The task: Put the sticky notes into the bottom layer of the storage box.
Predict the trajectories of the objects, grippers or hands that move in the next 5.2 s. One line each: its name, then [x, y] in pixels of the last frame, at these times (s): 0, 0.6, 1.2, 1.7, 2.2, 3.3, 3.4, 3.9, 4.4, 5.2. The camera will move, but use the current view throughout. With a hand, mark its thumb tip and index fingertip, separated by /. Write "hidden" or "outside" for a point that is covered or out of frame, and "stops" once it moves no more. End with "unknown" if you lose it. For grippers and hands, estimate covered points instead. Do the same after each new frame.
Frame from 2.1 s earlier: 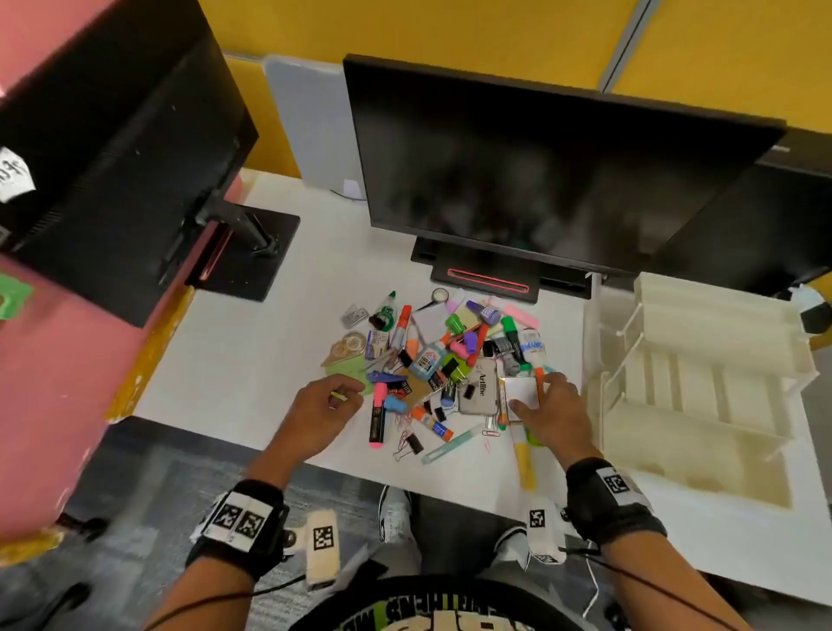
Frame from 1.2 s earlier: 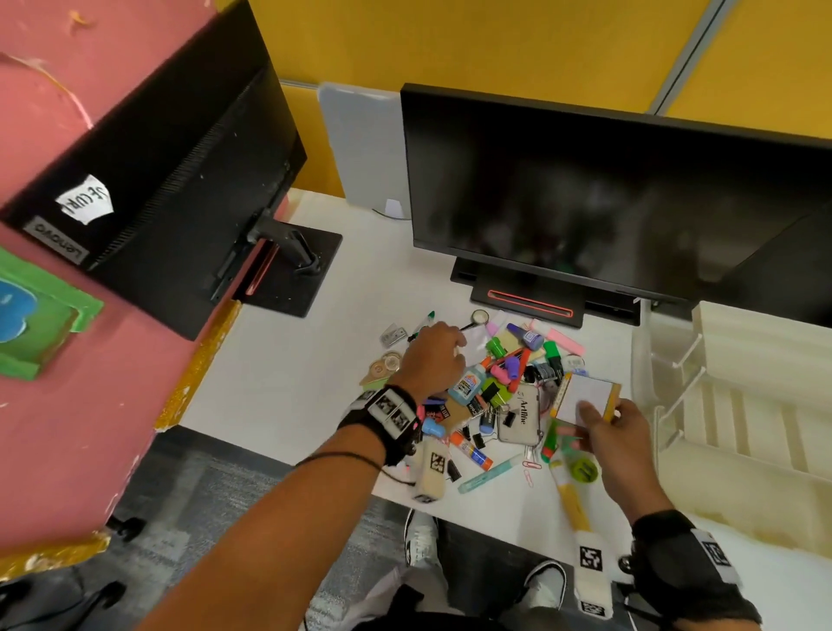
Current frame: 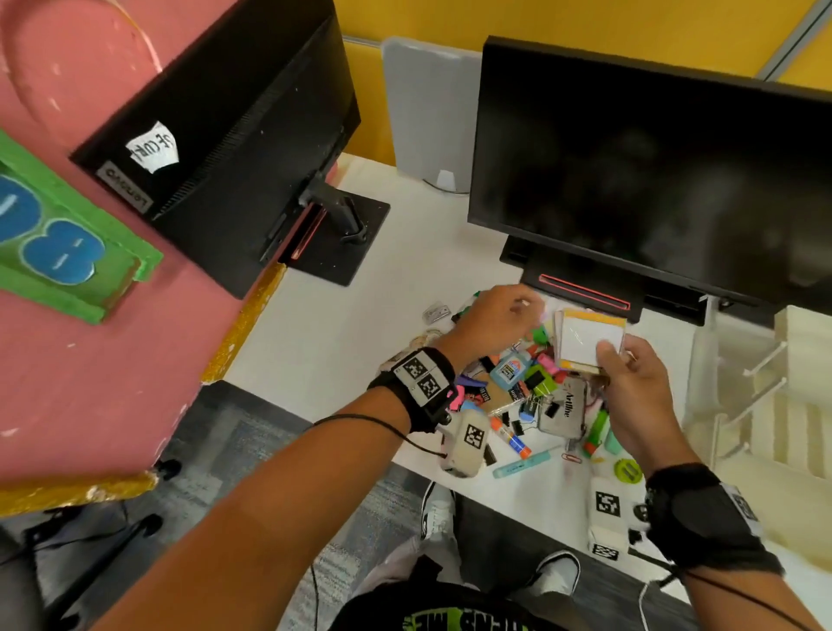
white sticky note pad with orange edges: [591, 341] [614, 400] [615, 403] [689, 424] outside outside outside stops
pink sticky note pad with brown backing: hidden hidden hidden [672, 465] outside outside outside outside stops
grey Artline stamp pad tin: [563, 409] [563, 409] [563, 409] [563, 409] [563, 409] [563, 409] [563, 409] [563, 409] [566, 401] [575, 395]
left hand: [535, 310]/[539, 313] [499, 412]/[489, 406] [518, 355]/[506, 366] [664, 414]/[652, 434] outside outside/[821, 516] outside [722, 478]/[732, 490] [433, 403]/[438, 391] [430, 384]/[416, 348]
right hand: [605, 345]/[601, 335] [627, 409]/[619, 397] [629, 411]/[620, 401] [726, 436]/[721, 421] outside outside outside [736, 488]/[734, 477] [537, 425]/[574, 408] [560, 412]/[572, 403]

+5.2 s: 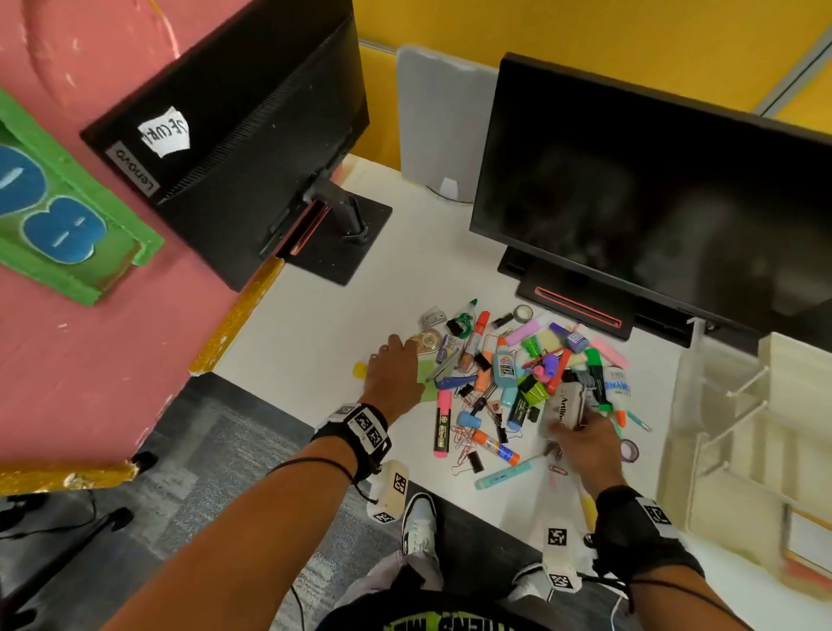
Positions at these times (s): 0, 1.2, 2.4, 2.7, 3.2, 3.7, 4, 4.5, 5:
grey Artline stamp pad tin: [564, 407] [682, 497] [694, 494] hidden hidden hidden hidden hidden hidden
light green sticky note pad: [425, 380] [514, 374] [632, 467] [637, 444] [634, 426] [628, 427] [639, 430] [643, 416] [625, 429]
pale yellow sticky note pad: [549, 340] [549, 340] [549, 340] [549, 340] [560, 344] [571, 348] [577, 351] [599, 348] [629, 399]
left hand: [422, 388]/[410, 352] [513, 366]/[512, 350] [621, 452]/[632, 448] [629, 428]/[638, 422] [575, 362]/[587, 337] [565, 354]/[553, 331] [574, 371]/[564, 329] [613, 371]/[596, 337] [629, 413]/[607, 386]
right hand: [549, 423]/[561, 415] [716, 522]/[699, 520] [735, 512]/[742, 520] [643, 449]/[654, 424] [651, 430]/[644, 427] [643, 431]/[637, 425] [652, 433]/[647, 427] [663, 430]/[669, 423] [650, 406]/[645, 402]

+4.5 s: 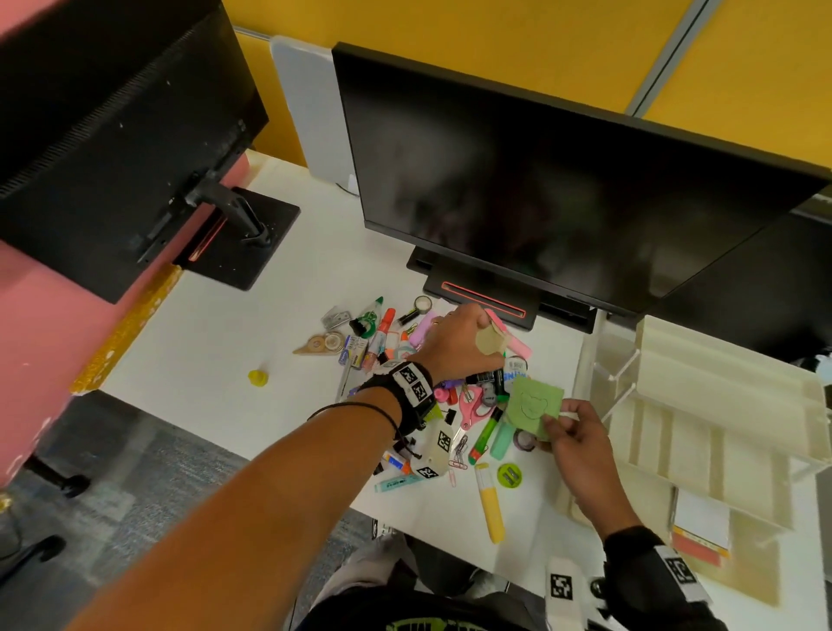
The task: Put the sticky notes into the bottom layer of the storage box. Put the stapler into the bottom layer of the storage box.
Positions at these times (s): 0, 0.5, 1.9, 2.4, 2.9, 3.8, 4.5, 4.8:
light green sticky note pad: [533, 405] [513, 420] [513, 462] [559, 470] [674, 558] [705, 533] stops
pale yellow sticky note pad: [489, 340] [512, 390] [528, 436] [557, 442] [676, 529] [710, 519] [705, 512] [705, 512]
small lime green sticky note pad: hidden hidden hidden [578, 428] [697, 517] [724, 514] stops
left hand: [501, 362]/[485, 329] [510, 404]/[493, 378] [440, 402]/[458, 361] [580, 455]/[575, 421] [671, 512]/[660, 505] [702, 515]/[701, 510] [685, 524]/[686, 519] [569, 498]/[576, 491]
right hand: [547, 418]/[553, 411] [529, 396]/[529, 392] [543, 446]/[547, 434] [597, 454]/[586, 441] [713, 543]/[701, 533] [742, 565]/[735, 551] [743, 548]/[731, 542] [611, 499]/[602, 492]

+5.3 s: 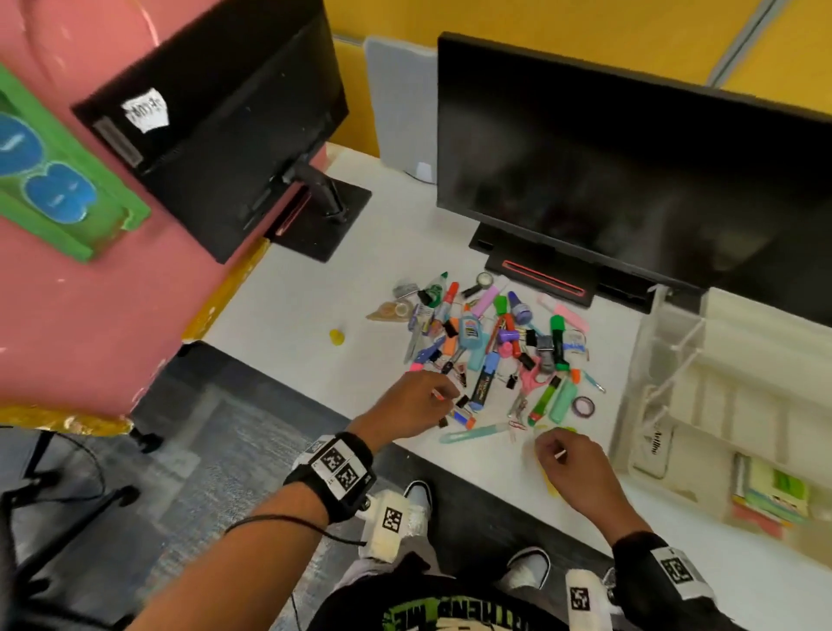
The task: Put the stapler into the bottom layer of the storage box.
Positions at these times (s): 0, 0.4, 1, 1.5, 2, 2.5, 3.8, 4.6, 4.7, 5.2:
small purple sharpener: [508, 336] [508, 336] [508, 339] [504, 350] [462, 387] stops
red stapler: [508, 332] [508, 332] [508, 332] [508, 332] [504, 337] [509, 328] [732, 488] [689, 443] stops
blue stapler: [429, 350] [429, 350] [429, 350] [429, 350] [433, 348] [425, 340] [659, 434] [669, 459] [680, 459] [760, 501]
left hand: [452, 400]/[457, 398] [405, 390]/[414, 386] [379, 399]/[386, 393] [408, 360]/[401, 354] [433, 354]/[413, 341] [424, 351]/[412, 343] [656, 443]/[649, 412] [671, 478]/[655, 452] [683, 477]/[668, 452] [739, 522]/[764, 502]
right hand: [539, 448]/[533, 449] [515, 362]/[512, 366] [503, 343]/[513, 341] [485, 350]/[493, 354] [508, 347]/[512, 360] [507, 337]/[514, 356] [767, 496]/[756, 512] [696, 439]/[693, 470] [700, 442]/[702, 486] [774, 495]/[747, 495]

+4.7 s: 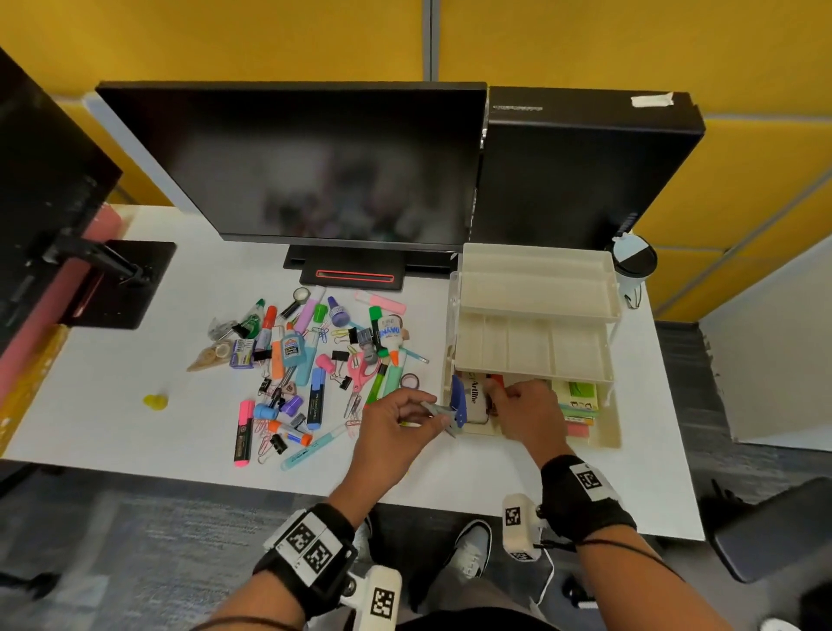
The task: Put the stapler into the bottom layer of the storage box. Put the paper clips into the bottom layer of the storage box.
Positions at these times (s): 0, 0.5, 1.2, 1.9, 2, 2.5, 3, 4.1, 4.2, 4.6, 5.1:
blue stapler: [455, 403] [542, 412] [527, 398] [514, 385] stops
small clear box of paper clips: [221, 329] [221, 329] [221, 329] [221, 329] [221, 329] [221, 329] [221, 329] [222, 335] [213, 332] [248, 303] [329, 374]
left hand: [447, 420]/[436, 402] [519, 439]/[532, 414] [448, 429]/[460, 413] [307, 422]/[315, 414] [283, 426]/[292, 420] [223, 423]/[228, 413] [194, 441]/[198, 433] [182, 476]/[187, 469] [183, 470]/[187, 463] [212, 444]/[218, 437] [255, 426]/[255, 400]
right hand: [488, 380]/[499, 417] [544, 404]/[528, 412] [505, 368]/[500, 387] [374, 383]/[373, 395] [357, 395]/[351, 402] [308, 362]/[308, 359] [282, 361]/[284, 345] [224, 333]/[224, 330] [214, 326]/[218, 321] [250, 298]/[243, 299] [335, 366]/[328, 372]

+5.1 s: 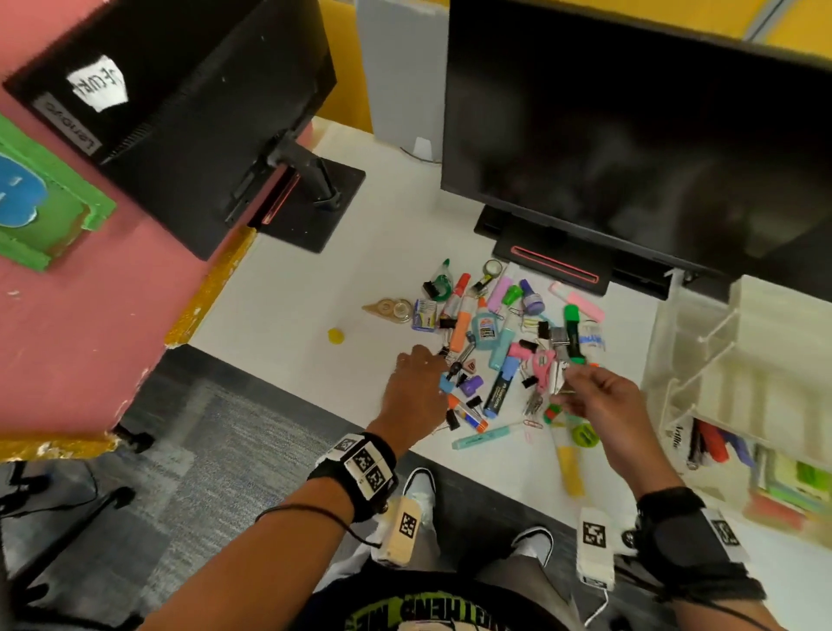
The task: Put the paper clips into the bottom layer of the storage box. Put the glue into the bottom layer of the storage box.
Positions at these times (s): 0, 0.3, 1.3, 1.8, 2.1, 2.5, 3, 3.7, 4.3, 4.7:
small clear box of paper clips: [558, 377] [564, 397] [631, 431] [776, 476] [776, 469] hidden hidden hidden hidden hidden
light blue glue bottle: [485, 329] [485, 329] [563, 340] [619, 347] [677, 399] [670, 421] [699, 439] [756, 414] [812, 481] outside
white glue bottle with blue label: [590, 337] [590, 337] [590, 337] [590, 337] [590, 337] [590, 337] [590, 337] [590, 337] [626, 351] [656, 364]
left hand: [441, 397]/[443, 369] [421, 392]/[425, 362] [479, 351]/[500, 333] [632, 357]/[622, 349] [695, 404]/[683, 416] [683, 427]/[681, 423] [708, 447]/[700, 434] [622, 361]/[598, 370] [609, 346]/[583, 332] [679, 379]/[668, 376]
right hand: [570, 371]/[559, 375] [574, 394]/[568, 393] [651, 434]/[634, 433] [788, 481]/[769, 484] [779, 471]/[775, 497] [758, 452]/[763, 474] [784, 476]/[759, 467] [761, 408]/[733, 420] outside/[807, 501] outside

